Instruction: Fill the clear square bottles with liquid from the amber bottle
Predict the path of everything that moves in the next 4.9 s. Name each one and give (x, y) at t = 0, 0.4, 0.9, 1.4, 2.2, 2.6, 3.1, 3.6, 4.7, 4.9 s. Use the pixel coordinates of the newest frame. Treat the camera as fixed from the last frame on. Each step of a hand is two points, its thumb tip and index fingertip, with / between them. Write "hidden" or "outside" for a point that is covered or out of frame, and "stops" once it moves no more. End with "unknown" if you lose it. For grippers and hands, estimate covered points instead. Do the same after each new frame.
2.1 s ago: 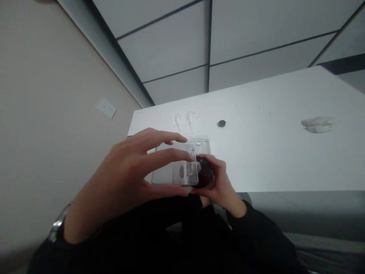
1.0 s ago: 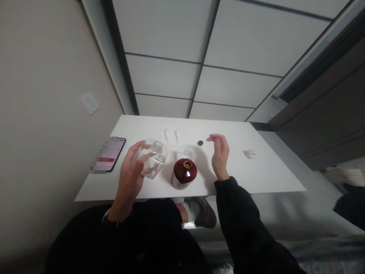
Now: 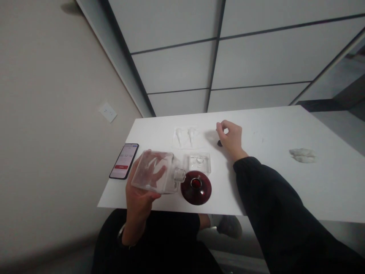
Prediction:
clear square bottle: (156, 172) (171, 178) (176, 183) (181, 179) (190, 179) (195, 178) (192, 177) (167, 170) (193, 180) (195, 179)
left hand: (158, 195)/(146, 153) (176, 207)/(154, 155) (184, 205)/(160, 156) (192, 208)/(177, 150) (210, 213)/(199, 156) (212, 211)/(206, 157) (204, 206)/(193, 153) (167, 194)/(160, 145) (203, 204)/(204, 156) (206, 204)/(212, 157)

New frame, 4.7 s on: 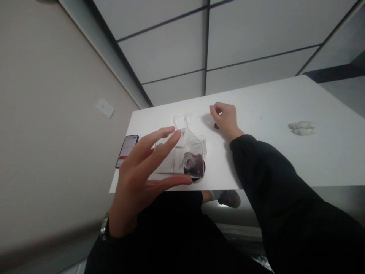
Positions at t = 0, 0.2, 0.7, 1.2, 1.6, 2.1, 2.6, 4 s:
clear square bottle: (179, 155) (180, 154) (184, 153) (178, 154) (165, 155) (154, 145) (170, 148) (166, 148)
clear square bottle: (197, 146) (197, 146) (197, 146) (197, 146) (197, 146) (197, 146) (197, 146) (224, 156)
left hand: (191, 177)/(186, 133) (193, 176)/(194, 132) (197, 176)/(202, 134) (192, 176)/(184, 133) (174, 180)/(156, 131) (158, 153)/(151, 137) (176, 156)/(170, 140) (200, 179)/(189, 150)
right hand: (211, 107)/(215, 115) (211, 107)/(216, 115) (211, 107)/(216, 115) (211, 107)/(216, 115) (210, 107)/(215, 115) (209, 109)/(214, 117) (209, 132)/(201, 124) (223, 172)/(224, 134)

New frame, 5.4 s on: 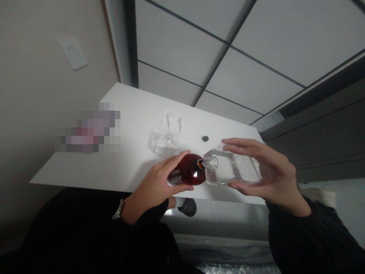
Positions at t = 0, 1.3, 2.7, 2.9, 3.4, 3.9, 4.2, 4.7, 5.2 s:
left hand: (192, 186)/(192, 152) (191, 187)/(179, 146) (138, 144)/(132, 165) (140, 143)/(131, 164) stops
right hand: (221, 182)/(225, 149) (226, 181)/(229, 148) (226, 184)/(223, 150) (226, 184)/(222, 150) (226, 186)/(219, 151) (225, 186)/(217, 152) (225, 186)/(216, 151) (225, 185)/(215, 152) (225, 187)/(213, 154)

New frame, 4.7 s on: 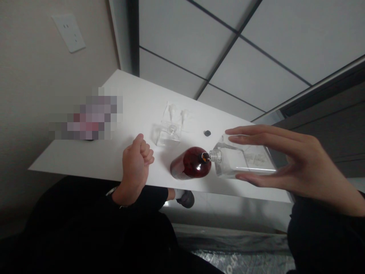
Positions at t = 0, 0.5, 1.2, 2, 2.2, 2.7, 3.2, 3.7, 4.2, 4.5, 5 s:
clear square bottle: (244, 159) (243, 159) (241, 160) (238, 162) (237, 163) (234, 164) (229, 162) (223, 160) (220, 159) (218, 158) (211, 158)
right hand: (231, 178)/(225, 144) (232, 180)/(223, 146) (232, 173)/(218, 144) (228, 171)/(213, 143) (227, 171)/(211, 144) (221, 168)/(206, 143) (216, 166)/(203, 143) (216, 165)/(201, 143) (213, 166)/(202, 146) (209, 166)/(199, 144) (205, 166)/(200, 145)

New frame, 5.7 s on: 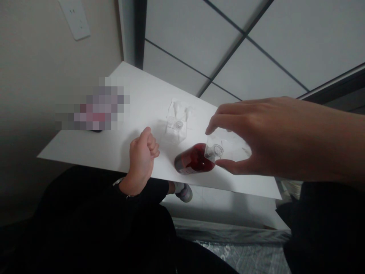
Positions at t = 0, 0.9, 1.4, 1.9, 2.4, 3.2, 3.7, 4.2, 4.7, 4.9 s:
clear square bottle: (173, 129) (173, 129) (173, 129) (173, 129) (176, 129) (184, 155) (187, 156) stops
clear square bottle: (228, 148) (241, 153) (243, 153) (198, 134) (193, 134) stops
amber bottle: (195, 158) (195, 158) (195, 158) (195, 158) (195, 158) (218, 165) (218, 160) (219, 157) stops
left hand: (151, 129)/(143, 148) (151, 128)/(142, 148) (154, 125)/(142, 147) (154, 122)/(142, 144) (174, 137)/(167, 107) (181, 170)/(183, 146) (185, 171)/(186, 147) stops
right hand: (213, 167)/(212, 142) (223, 164)/(216, 138) (245, 166)/(253, 132) (196, 143)/(202, 127) (215, 154)/(221, 140) (204, 174)/(223, 156) (208, 168)/(220, 149) (214, 162)/(222, 145) stops

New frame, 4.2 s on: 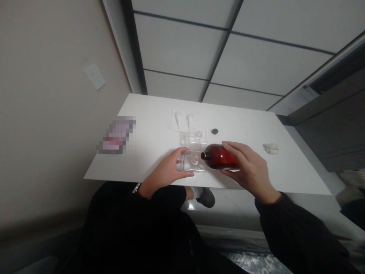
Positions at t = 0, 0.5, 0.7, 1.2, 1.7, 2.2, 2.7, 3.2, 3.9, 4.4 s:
right hand: (219, 162)/(221, 145) (221, 161)/(220, 145) (221, 160)/(219, 143) (222, 160)/(220, 143) (223, 160)/(219, 141) (222, 160)/(218, 142) (223, 160)/(218, 142) (224, 159)/(219, 142) stops

